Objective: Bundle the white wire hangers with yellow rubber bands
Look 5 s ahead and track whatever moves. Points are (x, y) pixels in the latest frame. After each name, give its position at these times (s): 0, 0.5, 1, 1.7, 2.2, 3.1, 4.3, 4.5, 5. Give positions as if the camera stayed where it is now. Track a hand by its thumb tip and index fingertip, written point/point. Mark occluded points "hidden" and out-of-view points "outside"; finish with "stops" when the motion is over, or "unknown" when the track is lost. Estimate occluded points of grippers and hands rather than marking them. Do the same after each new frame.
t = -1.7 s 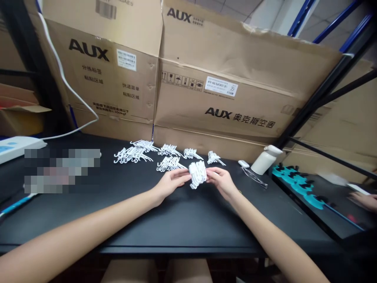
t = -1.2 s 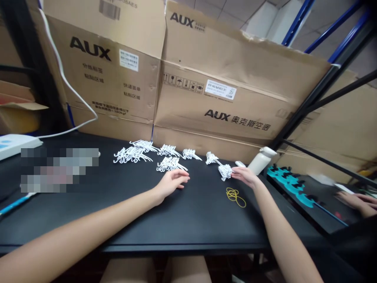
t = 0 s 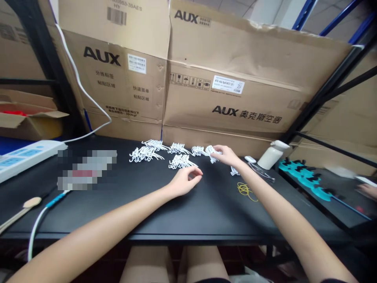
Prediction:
banded bundle of white hangers: (212, 153) (208, 161) (224, 155) (226, 154) stops
loose pile of white hangers: (181, 161) (181, 161) (181, 161) (181, 161) (185, 162) (188, 166) (189, 174) stops
left hand: (201, 177)/(202, 176) (191, 170)/(194, 161) (188, 167)/(188, 163) (187, 168)/(187, 163) (188, 169)/(187, 153) (184, 159)/(189, 156) (189, 161)/(190, 164) (187, 161)/(184, 163) (192, 171)/(184, 168)
right hand: (212, 154)/(212, 149) (207, 163)/(208, 157) (222, 154)/(226, 154) (223, 157)/(228, 150) (199, 155)/(202, 147) (198, 175)/(194, 172) (228, 171)/(230, 173) (226, 172)/(227, 173) (196, 177)/(195, 179)

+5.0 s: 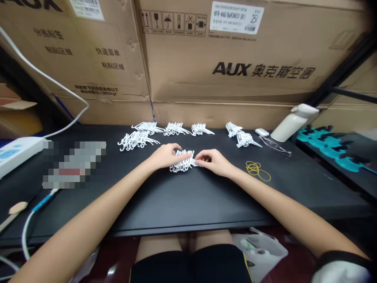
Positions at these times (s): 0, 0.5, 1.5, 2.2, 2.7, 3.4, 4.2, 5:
white wire hanger: hidden hidden (197, 159) (198, 155) (198, 162) (200, 151) (182, 142) (182, 144)
white wire hanger: hidden hidden hidden hidden hidden hidden (188, 152) (198, 156)
left hand: (190, 156)/(182, 152) (193, 159)/(198, 156) (194, 162)/(195, 163) (195, 160)/(197, 162) (193, 159)/(195, 161) (185, 143)/(185, 142) (185, 141)/(181, 139) (184, 141)/(181, 143)
right hand: (195, 162)/(195, 164) (197, 162)/(197, 165) (196, 163)/(196, 167) (200, 158)/(199, 161) (201, 162)/(201, 166) (205, 150)/(206, 154) (195, 154)/(193, 153) (212, 158)/(213, 160)

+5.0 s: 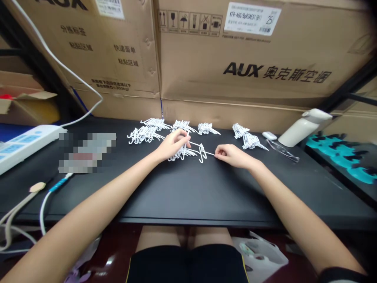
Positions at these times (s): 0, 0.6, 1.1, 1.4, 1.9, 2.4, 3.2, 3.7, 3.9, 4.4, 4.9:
white wire hanger: (203, 153) (207, 148) (203, 139) (205, 138) (197, 142) stops
left hand: (191, 138)/(188, 140) (191, 136)/(188, 136) (196, 143)/(192, 140) (195, 142)/(191, 140) (198, 144)/(194, 140) (196, 142)/(193, 138) stops
right hand: (216, 156)/(217, 159) (221, 152)/(222, 154) (217, 143)/(218, 145) (220, 141)/(220, 143) (212, 147)/(212, 149) (211, 148)/(211, 149) (210, 149)/(209, 149) (211, 146)/(210, 147) stops

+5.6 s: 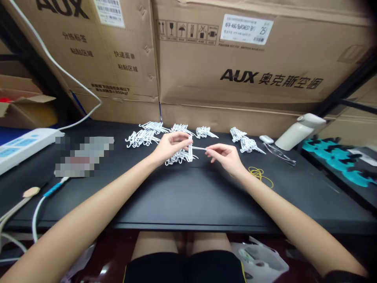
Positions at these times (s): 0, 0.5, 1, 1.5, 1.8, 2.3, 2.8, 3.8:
white wire hanger: (190, 148) (190, 148) (189, 149) (189, 149) (189, 149) (179, 139) (180, 139) (187, 149)
white wire hanger: (191, 149) (191, 148) (191, 149) (190, 149) (190, 150) (180, 140) (182, 140) (188, 150)
white wire hanger: hidden hidden hidden hidden hidden hidden (200, 155) (201, 144)
left hand: (193, 142)/(192, 140) (193, 144)/(193, 140) (193, 142)/(191, 141) (193, 143)/(192, 141) (193, 144)/(192, 141) (178, 129)/(179, 128) (180, 129)/(180, 127) (193, 143)/(193, 140)
right hand: (208, 152)/(206, 150) (207, 153)/(206, 151) (206, 154)/(204, 152) (206, 154)/(203, 152) (205, 154)/(204, 153) (195, 173)/(190, 155) (209, 157)/(207, 158) (212, 149)/(211, 149)

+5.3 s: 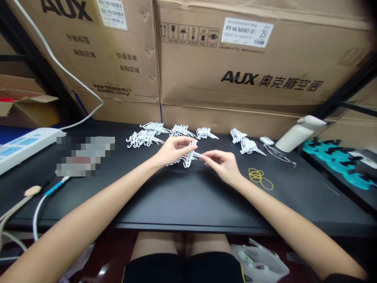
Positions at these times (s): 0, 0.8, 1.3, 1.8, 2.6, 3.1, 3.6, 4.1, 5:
white wire hanger: (190, 155) (188, 153) (188, 153) (187, 155) (188, 156) (194, 151) (192, 151) (194, 145) (183, 142)
left hand: (197, 148)/(197, 145) (195, 142)/(197, 144) (193, 140)/(195, 140) (193, 140)/(194, 143) (191, 138)/(194, 143) (198, 142)/(200, 144) (199, 143)/(200, 145) (201, 145)/(200, 146) (190, 139)/(185, 142)

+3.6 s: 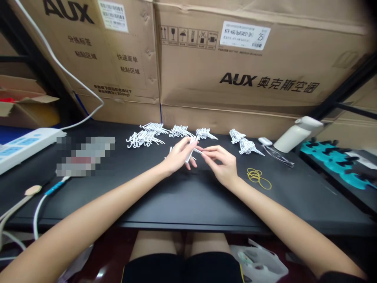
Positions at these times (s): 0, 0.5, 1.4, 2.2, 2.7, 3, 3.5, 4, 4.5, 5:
white wire hanger: (191, 151) (193, 145) (183, 143) (182, 140) (183, 140) (183, 141) (186, 143) (187, 145) (190, 149) (190, 151)
white wire hanger: hidden hidden (191, 157) (204, 141) (201, 144) (201, 144) (199, 144) (197, 145) (194, 148) (193, 153)
left hand: (198, 143)/(199, 145) (200, 145)/(199, 146) (190, 139)/(184, 142) (188, 138)/(186, 138) (192, 140)/(190, 138) (192, 140)/(191, 138) (195, 142)/(191, 138) (195, 138)/(190, 144) (196, 140)/(193, 144) (197, 144)/(198, 140)
right hand: (205, 157)/(201, 157) (203, 158)/(201, 158) (202, 162)/(198, 161) (219, 146)/(212, 144) (217, 148)/(210, 144) (218, 148)/(211, 144) (214, 150)/(208, 148) (214, 149)/(209, 148) (208, 154)/(204, 153) (202, 159)/(199, 156)

